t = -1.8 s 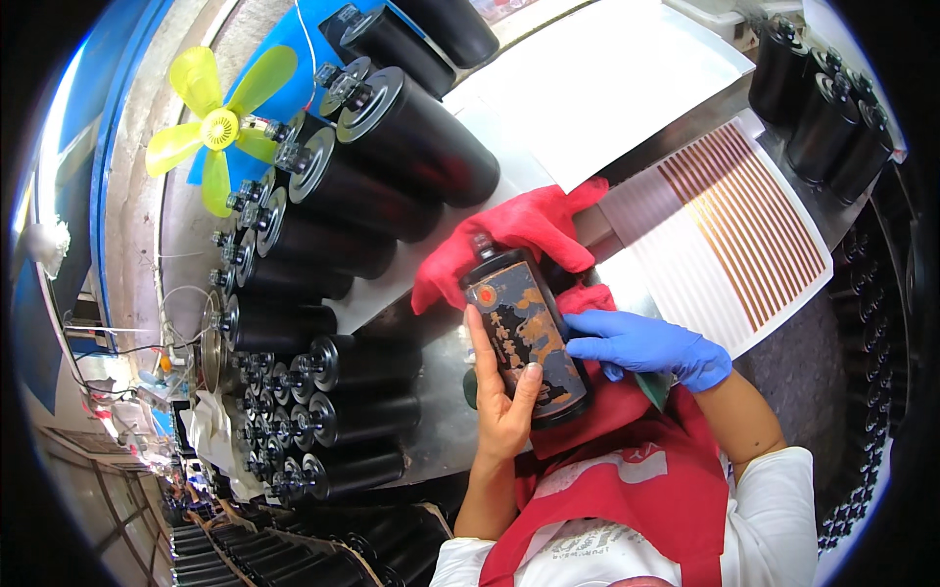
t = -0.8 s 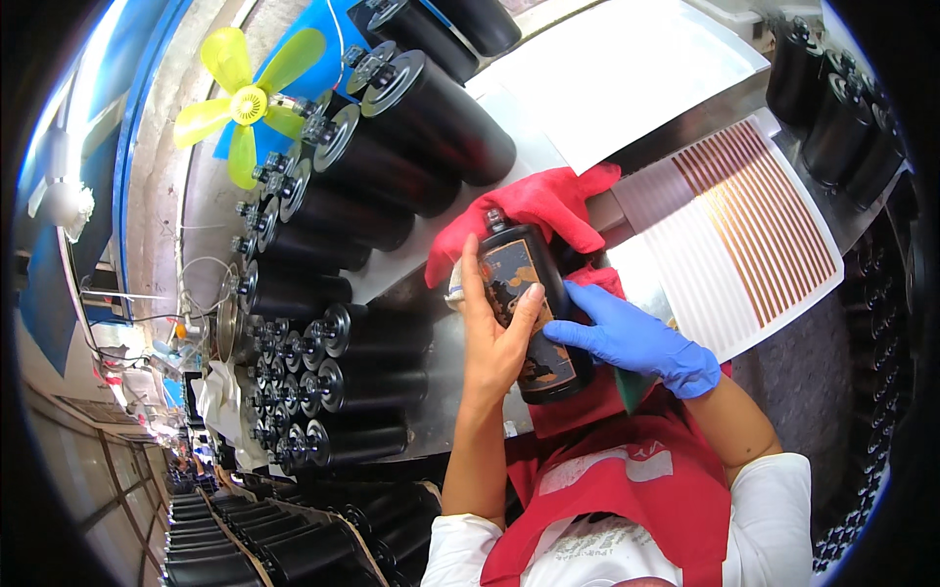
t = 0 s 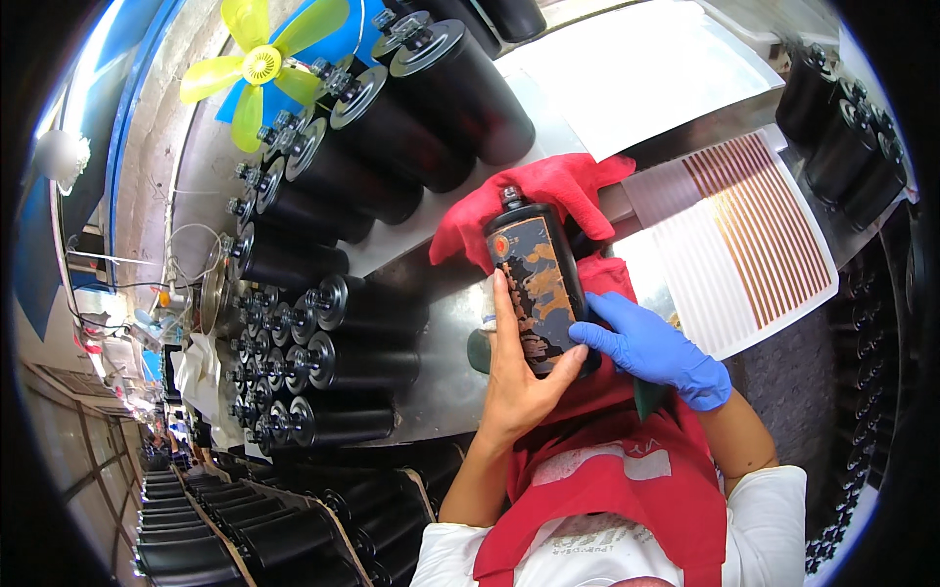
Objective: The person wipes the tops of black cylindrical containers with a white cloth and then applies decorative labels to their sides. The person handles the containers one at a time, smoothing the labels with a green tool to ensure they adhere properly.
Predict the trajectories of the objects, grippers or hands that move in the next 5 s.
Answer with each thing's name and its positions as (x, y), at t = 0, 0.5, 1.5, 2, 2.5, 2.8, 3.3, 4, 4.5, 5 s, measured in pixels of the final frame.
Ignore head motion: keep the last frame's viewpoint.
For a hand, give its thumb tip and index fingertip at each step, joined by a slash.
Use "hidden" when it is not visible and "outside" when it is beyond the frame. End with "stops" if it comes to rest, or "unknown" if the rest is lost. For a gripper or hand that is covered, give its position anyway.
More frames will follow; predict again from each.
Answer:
dark green scraper: (648, 396) (654, 403) (633, 397) (626, 379) (633, 367) (631, 384) (639, 381) (625, 341) (651, 300) (666, 259)
left hand: (578, 347)/(497, 272) (580, 357)/(494, 274) (586, 356)/(510, 273) (592, 362)/(517, 274) (593, 363)/(519, 276) (593, 363)/(517, 276) (593, 359)/(518, 276) (570, 354)/(493, 277) (562, 313)/(504, 248) (545, 304)/(494, 245)
right hand: (579, 329)/(584, 315) (581, 335)/(592, 327) (578, 318)/(574, 299) (574, 285)/(571, 271) (570, 275)/(562, 267) (578, 294)/(572, 267) (584, 289)/(576, 269) (573, 250)/(569, 257) (662, 223)/(629, 248) (663, 267)/(667, 230)

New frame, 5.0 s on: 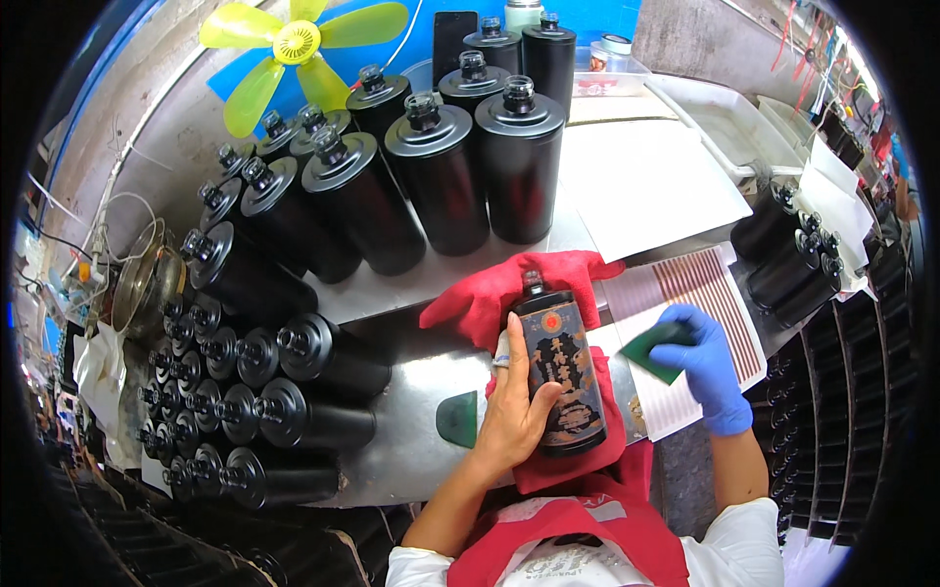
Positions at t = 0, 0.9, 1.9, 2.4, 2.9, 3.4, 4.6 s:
dark green scraper: (656, 351) (888, 313) (892, 246) (844, 185) (624, 78) (713, 253) (588, 337)
dark green scraper: (457, 418) (457, 418) (457, 418) (457, 418) (457, 418) (457, 418) (514, 339)
small bright green box: hidden hidden (905, 224) (883, 147) (628, 36) (611, 73) (611, 73)
left hand: (561, 383)/(507, 320) (470, 349)/(446, 329) (372, 352)/(322, 337) (354, 373)/(327, 356) (407, 414)/(387, 402) (496, 411)/(465, 382) (522, 325)/(506, 312)
right hand: (656, 357)/(659, 327) (905, 290)/(895, 285) (904, 237)/(900, 231) (831, 140)/(819, 150) (618, 49)/(604, 54) (710, 225)/(699, 227) (590, 330)/(595, 296)

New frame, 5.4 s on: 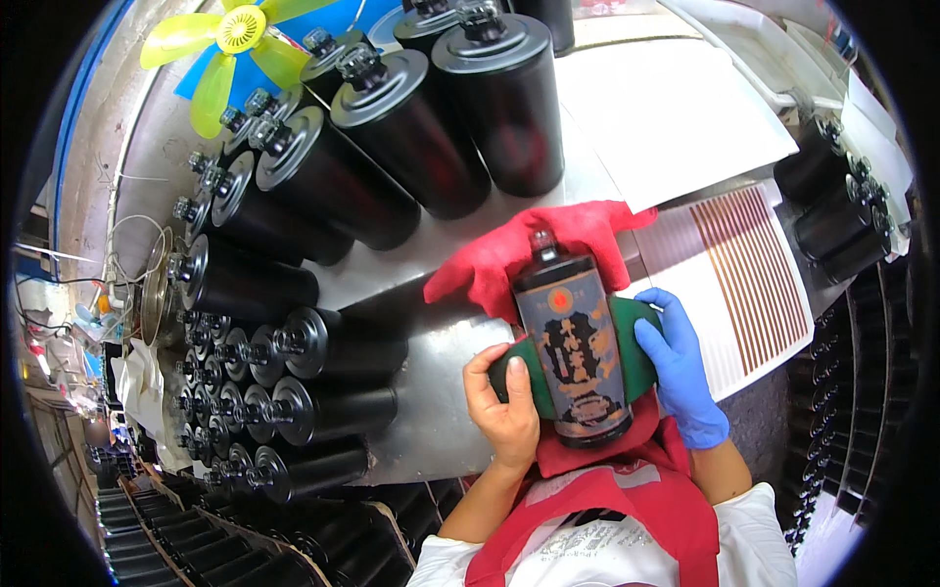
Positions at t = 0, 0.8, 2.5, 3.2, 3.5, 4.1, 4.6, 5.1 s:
black bottle with decorative label: (573, 346) (573, 343) (578, 330) (591, 343) (574, 332) (565, 343) stops
dark green scraper: (634, 343) (631, 343) (582, 432) (595, 473) (659, 459) (738, 432) (726, 427) (742, 440)
dark green scraper: (523, 379) (516, 386) (467, 399) stops
left hand: (516, 361)/(501, 347) (515, 372)/(502, 362) (589, 419)/(547, 376) (605, 430)/(563, 382) (595, 421)/(545, 380) (585, 418)/(519, 356) (573, 425)/(516, 354) (572, 418)/(517, 352)
right hand: (636, 324)/(636, 299) (636, 325)/(637, 297) (613, 448)/(597, 449) (630, 489)/(594, 485) (589, 422)/(585, 407) (746, 414)/(740, 408) (736, 390)/(734, 377) (757, 380)/(751, 386)

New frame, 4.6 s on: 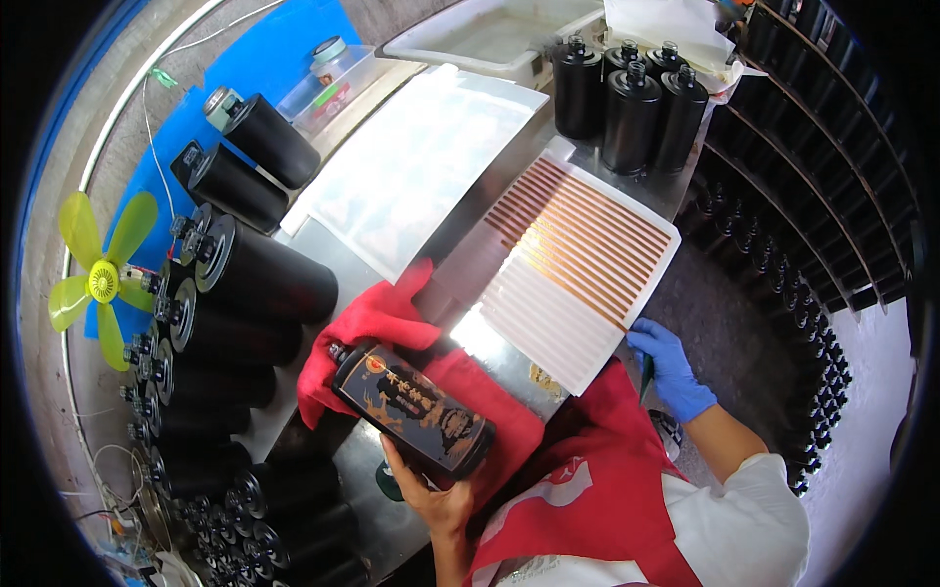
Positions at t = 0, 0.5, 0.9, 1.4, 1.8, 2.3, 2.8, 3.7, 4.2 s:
black bottle with decorative label: (413, 406) (414, 405) (418, 406) (413, 407) (348, 424) stops
dark green scraper: (646, 373) (673, 371) (669, 372) (677, 355) (568, 490) (511, 264) (505, 240) (510, 236) (515, 239)
thin copper decal strip: (555, 279) (555, 279) (574, 291) (568, 345) (388, 535) (371, 378) (373, 338) (384, 338) (393, 336)
left hand: (476, 462)/(383, 436) (473, 458)/(384, 434) (477, 455)/(386, 435) (487, 452)/(394, 432) (388, 477)/(366, 398) (367, 433)/(364, 427) (347, 399)/(348, 396) (354, 394)/(357, 396) (361, 390)/(358, 393)
right hand: (630, 339)/(626, 327) (646, 316)/(649, 322) (648, 348)/(633, 342) (636, 270)/(626, 321) (519, 495)/(493, 462) (449, 267)/(457, 257) (448, 244)/(461, 238) (458, 237)/(470, 232) (464, 244)/(476, 240)

